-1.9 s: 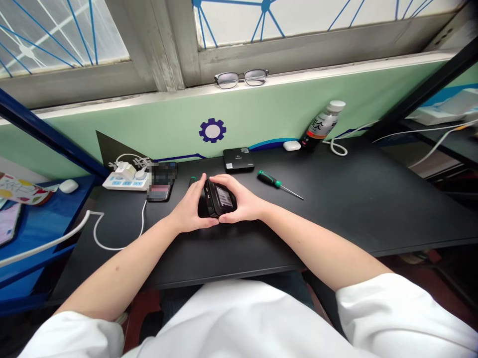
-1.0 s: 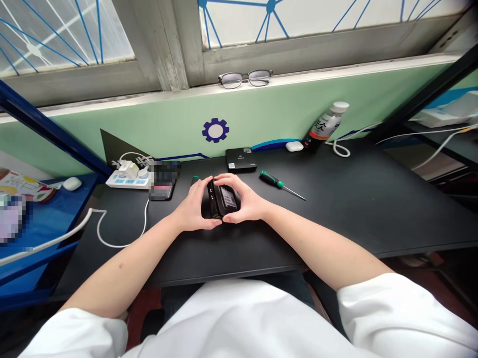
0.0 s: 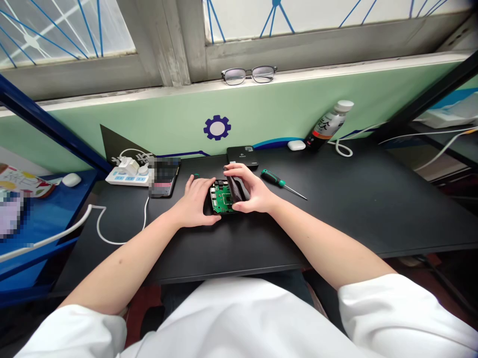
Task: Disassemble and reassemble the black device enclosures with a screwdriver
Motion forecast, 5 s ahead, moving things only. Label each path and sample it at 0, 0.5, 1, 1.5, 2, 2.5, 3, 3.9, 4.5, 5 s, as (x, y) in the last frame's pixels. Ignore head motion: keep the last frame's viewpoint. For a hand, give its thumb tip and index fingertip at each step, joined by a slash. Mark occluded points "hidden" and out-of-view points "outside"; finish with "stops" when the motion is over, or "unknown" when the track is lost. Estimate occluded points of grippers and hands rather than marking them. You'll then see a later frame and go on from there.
black enclosure cover with metal plate: (238, 191) (239, 187) (241, 200) (239, 231) (238, 239) (220, 219) (214, 209) (215, 203) stops
black enclosure base shell: (214, 200) (220, 200) (219, 197) (227, 189) (216, 187) (213, 182) (209, 180) (208, 173) stops
green circuit board: (222, 197) (223, 197) (221, 197) (228, 188) (218, 185) (216, 179) (214, 177) (213, 178) (213, 176) (218, 188)
left hand: (217, 217)/(218, 178) (218, 215)/(217, 182) (217, 214)/(219, 183) (217, 204)/(217, 192) (210, 198)/(207, 191) (207, 190)/(203, 173) (204, 188)/(204, 173) (200, 186)/(202, 170) (198, 179)/(200, 170) (197, 188)/(202, 192)
right hand: (232, 211)/(224, 175) (250, 189)/(236, 164) (252, 216)/(228, 177) (250, 260)/(239, 222) (262, 259)/(241, 229) (238, 234)/(224, 212) (231, 222)/(220, 201) (206, 176)/(204, 174) (203, 171)/(200, 170) (225, 173)/(231, 173)

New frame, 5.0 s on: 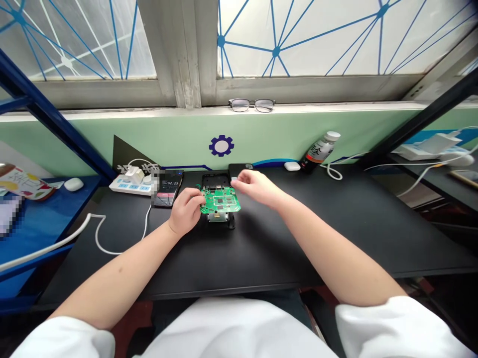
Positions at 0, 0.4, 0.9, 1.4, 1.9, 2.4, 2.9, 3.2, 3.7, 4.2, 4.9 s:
green circuit board: (220, 201) (246, 205) (248, 202) (248, 200) (248, 199) (254, 196) stops
green and black screwdriver: hidden hidden hidden hidden hidden (270, 187) (264, 182) (227, 181) (215, 185) (215, 184) (212, 188)
left hand: (200, 200)/(205, 203) (218, 213)/(217, 200) (195, 198)/(201, 185) (204, 202)/(205, 198) (207, 202)/(207, 190) (192, 200)/(200, 187) (204, 204)/(206, 198) (209, 227)/(207, 209) (214, 225)/(216, 202) (211, 218)/(207, 191) (214, 215)/(211, 190)
right hand: (228, 187)/(234, 187) (253, 197)/(254, 188) (257, 196)/(257, 189) (257, 194)/(258, 185) (258, 194)/(260, 190) (265, 189)/(271, 182) (255, 178)/(258, 169) (221, 175)/(223, 160) (208, 181)/(208, 166) (208, 184)/(207, 168) (206, 187)/(207, 172)

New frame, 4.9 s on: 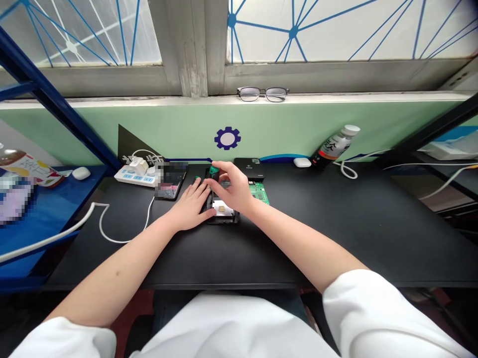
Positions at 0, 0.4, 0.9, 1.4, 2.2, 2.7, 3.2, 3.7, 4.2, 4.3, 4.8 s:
left hand: (217, 210)/(215, 184) (216, 211)/(219, 192) (215, 218)/(219, 196) (215, 217)/(219, 196) unknown

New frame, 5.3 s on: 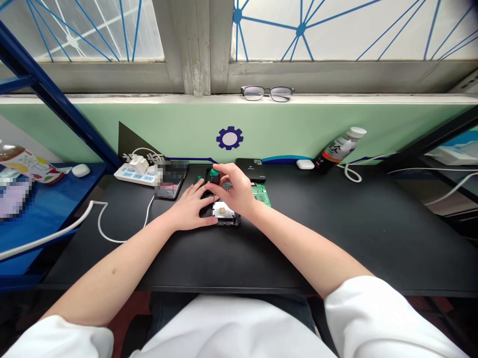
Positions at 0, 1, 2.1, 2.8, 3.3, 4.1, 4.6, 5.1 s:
right hand: (209, 185)/(211, 169) (209, 183)/(212, 168) (223, 175)/(207, 175) (217, 176)/(209, 167) (224, 170)/(210, 170) (218, 178)/(207, 164) (216, 178)/(212, 163) (223, 175)/(209, 168)

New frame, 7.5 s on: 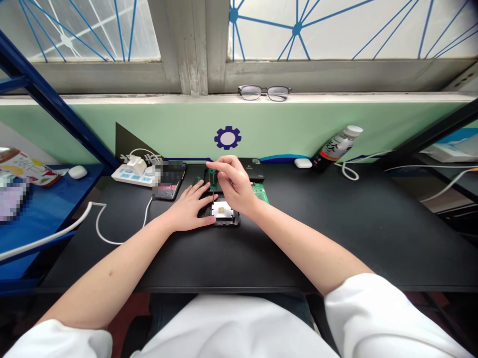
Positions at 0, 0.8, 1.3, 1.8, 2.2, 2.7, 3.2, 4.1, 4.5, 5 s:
green and black screwdriver: (213, 181) (214, 181) (216, 182) (217, 179) (218, 182) (222, 181) (223, 180) (223, 178) (224, 177) (223, 181)
left hand: (214, 219)/(218, 198) (215, 219)/(218, 198) (215, 219)/(218, 198) (214, 219)/(219, 197) (215, 219)/(218, 198) (215, 218)/(218, 197) (210, 207)/(213, 197) (201, 194)/(199, 198) (195, 189)/(197, 189) (210, 212)/(213, 207)
right hand: (223, 172)/(206, 167) (217, 175)/(203, 166) (217, 173)/(211, 168) (214, 177)/(210, 166) (220, 174)/(207, 167) (218, 173)/(213, 164) (221, 172)/(218, 163) (221, 171)/(219, 163) (220, 172)/(218, 165) (219, 176)/(216, 169)

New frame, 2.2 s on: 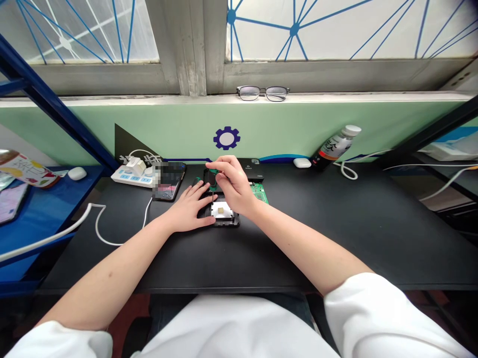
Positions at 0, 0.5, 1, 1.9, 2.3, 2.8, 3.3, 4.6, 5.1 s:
green and black screwdriver: (217, 182) (221, 181) (222, 180) (222, 178) (223, 177) (222, 181) (215, 187) (212, 191) (212, 192)
left hand: (214, 220)/(217, 198) (215, 218)/(217, 197) (210, 208)/(212, 197) (200, 195)/(198, 199) (195, 189)/(196, 190) (210, 213)/(212, 207) (210, 214)/(213, 213) stops
right hand: (219, 174)/(206, 168) (217, 173)/(212, 164) (220, 172)/(217, 163) (220, 171)/(218, 164) (219, 173)/(217, 165) (218, 176)/(215, 170) (213, 188)/(207, 180) (210, 192)/(204, 184) (206, 193)/(204, 184)

